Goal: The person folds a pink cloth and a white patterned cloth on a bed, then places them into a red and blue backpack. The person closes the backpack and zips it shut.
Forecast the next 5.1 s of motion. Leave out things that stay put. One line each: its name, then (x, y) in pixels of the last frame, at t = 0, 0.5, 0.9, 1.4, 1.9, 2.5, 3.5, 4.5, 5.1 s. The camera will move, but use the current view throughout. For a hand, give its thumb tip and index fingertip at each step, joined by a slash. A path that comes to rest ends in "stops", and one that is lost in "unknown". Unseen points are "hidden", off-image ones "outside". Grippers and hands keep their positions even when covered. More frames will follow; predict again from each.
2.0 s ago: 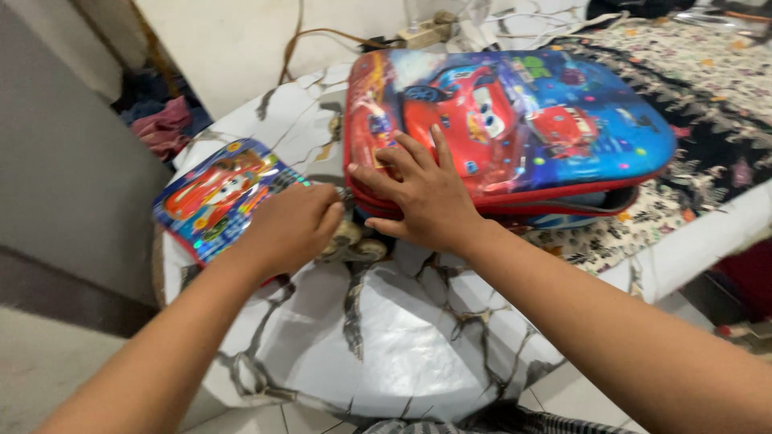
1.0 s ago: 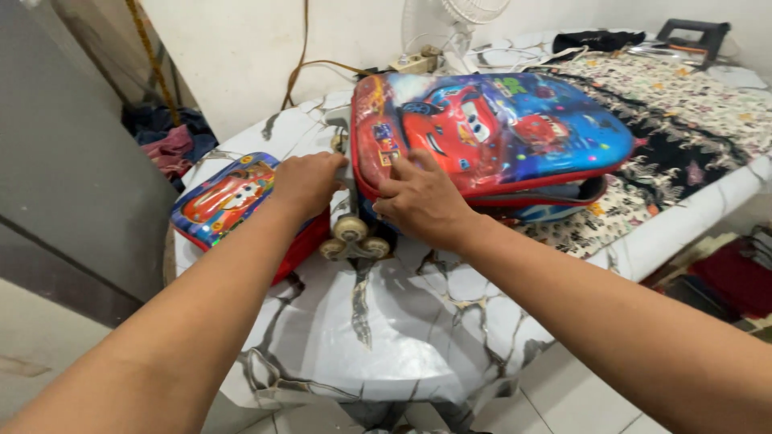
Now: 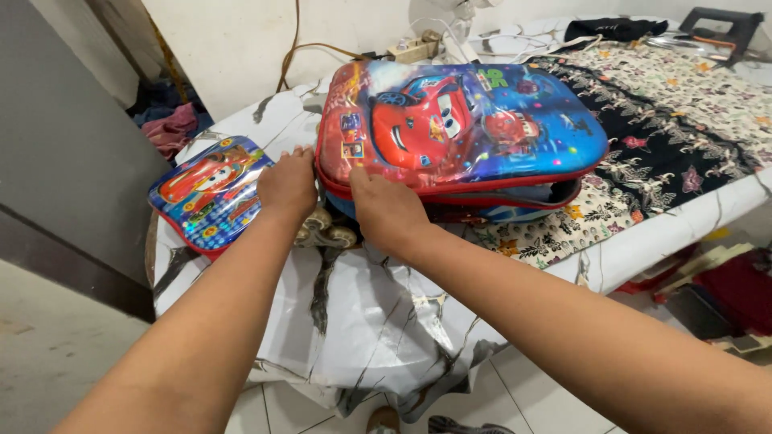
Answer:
red and blue Cars wheeled backpack: (456, 139) (454, 139) (443, 133) (454, 117) (442, 110) (439, 109) (469, 106) (454, 113) (455, 124)
left hand: (303, 179)/(309, 151) (304, 177)/(309, 145) (309, 159)/(294, 153) (360, 114)/(321, 125) (351, 92)/(325, 89) (368, 117)/(321, 110) (436, 110)/(396, 134) (403, 115)/(390, 146) (387, 126)/(360, 145)
right hand: (372, 202)/(366, 187) (480, 208)/(475, 198) (587, 162)/(601, 169) (591, 140)/(581, 159) (568, 151)/(557, 159) (617, 174)/(602, 190) (549, 24)/(536, 56) (472, 58)/(471, 67) (515, 76)/(524, 91)

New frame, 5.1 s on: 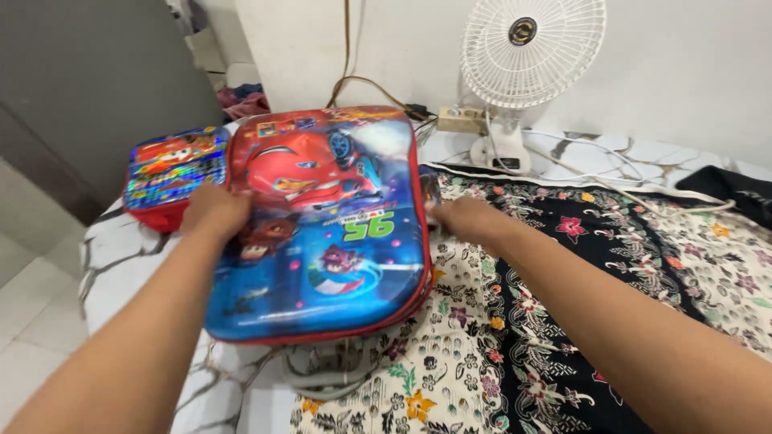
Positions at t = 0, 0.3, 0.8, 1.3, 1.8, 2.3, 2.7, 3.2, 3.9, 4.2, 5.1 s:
red and blue Cars wheeled backpack: (323, 227) (323, 211) (329, 225) (343, 203) (354, 205) (337, 210) (319, 208) (322, 208) (321, 204) (322, 204) (325, 210)
left hand: (248, 194)/(218, 198) (391, 207)/(378, 178) (408, 230)/(415, 214) (426, 232)/(428, 212) (407, 204)/(400, 172) (401, 201)/(381, 165) (393, 214)/(373, 188) (405, 196)/(390, 181) (399, 190)/(389, 177) (410, 194)/(398, 180) (433, 217)/(419, 163)
right hand: (431, 209)/(438, 231) (444, 177)/(445, 188) (449, 207)/(434, 206) (411, 222)/(399, 227) (419, 229)/(406, 221) (391, 224)/(387, 193) (425, 185)/(413, 196) (436, 167)/(410, 181) (429, 175)/(420, 175) (423, 176)/(412, 172) (434, 192)/(422, 166)

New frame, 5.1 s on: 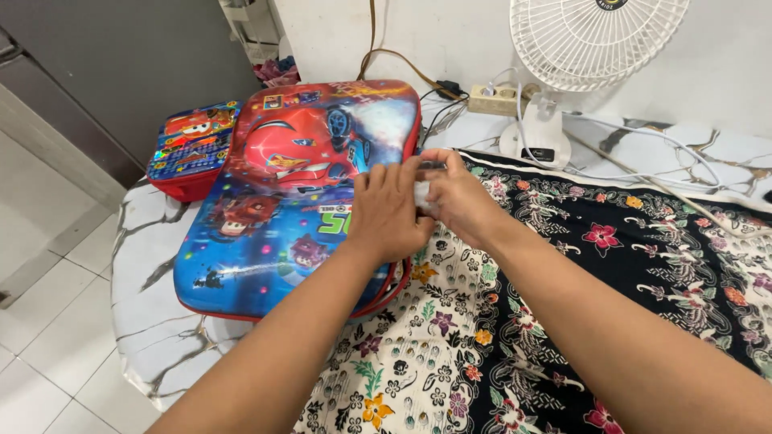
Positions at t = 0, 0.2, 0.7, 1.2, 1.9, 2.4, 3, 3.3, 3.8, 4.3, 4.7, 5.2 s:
red and blue Cars wheeled backpack: (304, 199) (303, 198) (314, 196) (302, 201) (305, 202) (254, 211) (229, 212) (255, 206) (253, 204) (219, 212) (264, 207) (255, 218)
left hand: (422, 217)/(411, 154) (401, 228)/(379, 150) (399, 186)/(381, 143) (370, 220)/(354, 180) (203, 243)/(217, 225) (156, 256)/(174, 258) (176, 315)/(193, 310) (173, 321)/(200, 315) (197, 242)/(213, 268) (206, 283)/(211, 296) (214, 274)/(244, 284) (210, 276)/(229, 269)
right hand: (429, 187)/(422, 156) (428, 202)/(421, 189) (394, 200)/(384, 199) (396, 205)/(397, 173) (277, 246)/(320, 191) (215, 334)/(207, 244) (180, 321)/(153, 276) (191, 297)/(190, 318) (175, 311)/(205, 334) (180, 321)/(213, 347) (175, 323)/(202, 351) (185, 329)/(207, 360)

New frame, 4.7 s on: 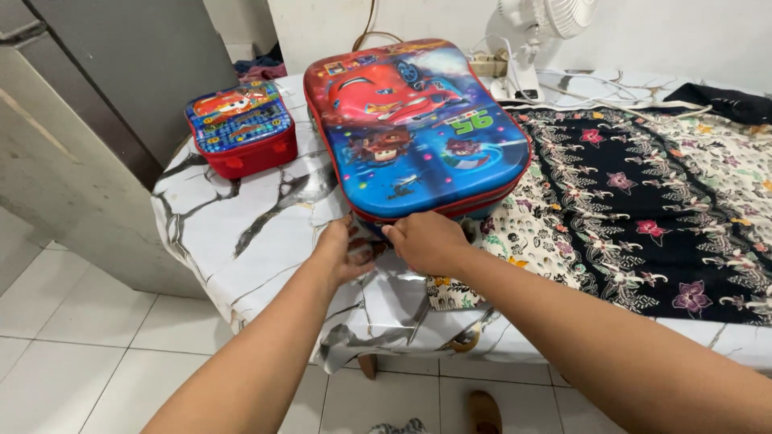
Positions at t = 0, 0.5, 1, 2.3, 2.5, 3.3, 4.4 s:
red and blue Cars wheeled backpack: (415, 135) (425, 138) (410, 135) (412, 140) (418, 141) (366, 155) (406, 125)
left hand: (346, 217)/(362, 227) (386, 195)/(354, 212) (341, 197)/(365, 218) (407, 237)/(426, 239) (407, 240)/(426, 238) (282, 239)/(293, 248) (389, 194)/(378, 219)
right hand: (383, 229)/(401, 252) (395, 230)/(412, 253) (400, 236)/(420, 247) (401, 248)/(420, 260) (412, 249)/(431, 264) (449, 236)/(464, 246) (450, 207)/(453, 206)

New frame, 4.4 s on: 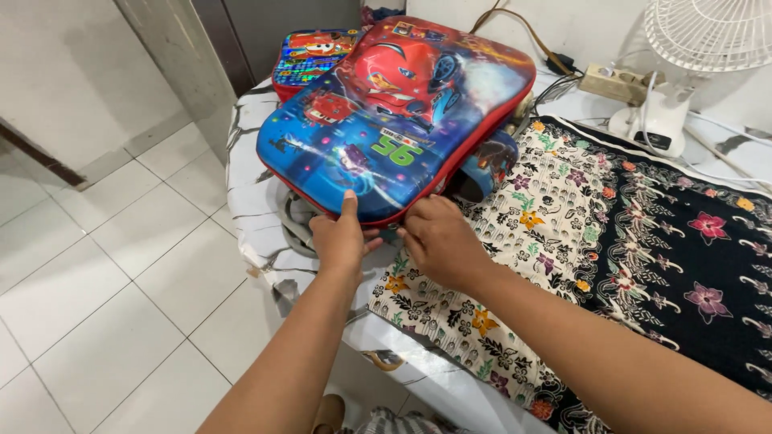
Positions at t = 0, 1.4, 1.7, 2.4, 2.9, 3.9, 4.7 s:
red and blue Cars wheeled backpack: (398, 127) (374, 98) (370, 94) (366, 103) (359, 109) (350, 111) (312, 120)
left hand: (349, 191)/(342, 211) (351, 197)/(333, 138) (346, 194)/(333, 140) (311, 193)/(305, 138) (407, 115)/(386, 87) (405, 116)/(381, 90) (255, 64)/(250, 71)
right hand: (400, 233)/(408, 234) (373, 186)/(379, 186) (380, 183)/(390, 183) (441, 155)/(454, 163) (435, 167)/(446, 172) (485, 147)/(491, 175) (336, 54)/(343, 51)

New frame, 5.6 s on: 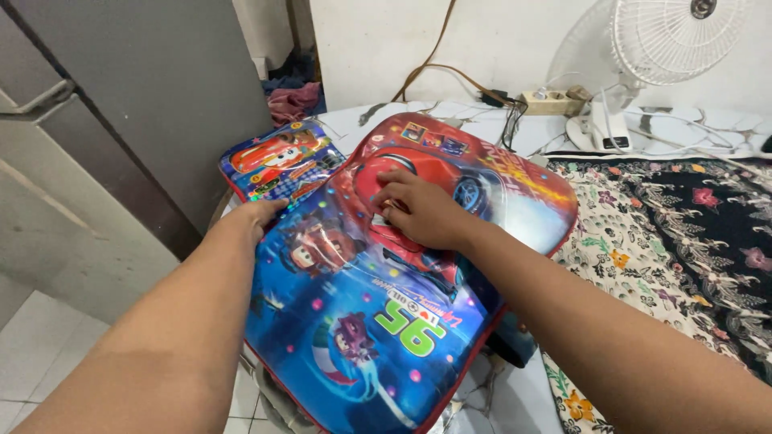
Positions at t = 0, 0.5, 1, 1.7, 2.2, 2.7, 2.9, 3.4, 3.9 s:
red and blue Cars wheeled backpack: (408, 259) (408, 259) (408, 259) (408, 259) (408, 259) (397, 225) (371, 205) (371, 165) (355, 167)
small red and blue Cars lunch bag: (282, 165) (287, 165) (242, 128) outside (757, 216) stops
left hand: (292, 198)/(289, 207) (291, 199)/(286, 206) (225, 136)/(184, 153) (730, 178)/(659, 156) (512, 208)/(514, 181) (296, 293)/(248, 332) (286, 284)/(280, 290) (338, 241)/(342, 244) (506, 251)/(459, 265)
right hand: (389, 215)/(380, 208) (394, 213)/(385, 209) (400, 208)/(392, 202) outside (657, 231)/(644, 222) (546, 135)/(509, 137) (512, 139)/(490, 118) (524, 228)/(517, 217) (639, 239)/(620, 235)

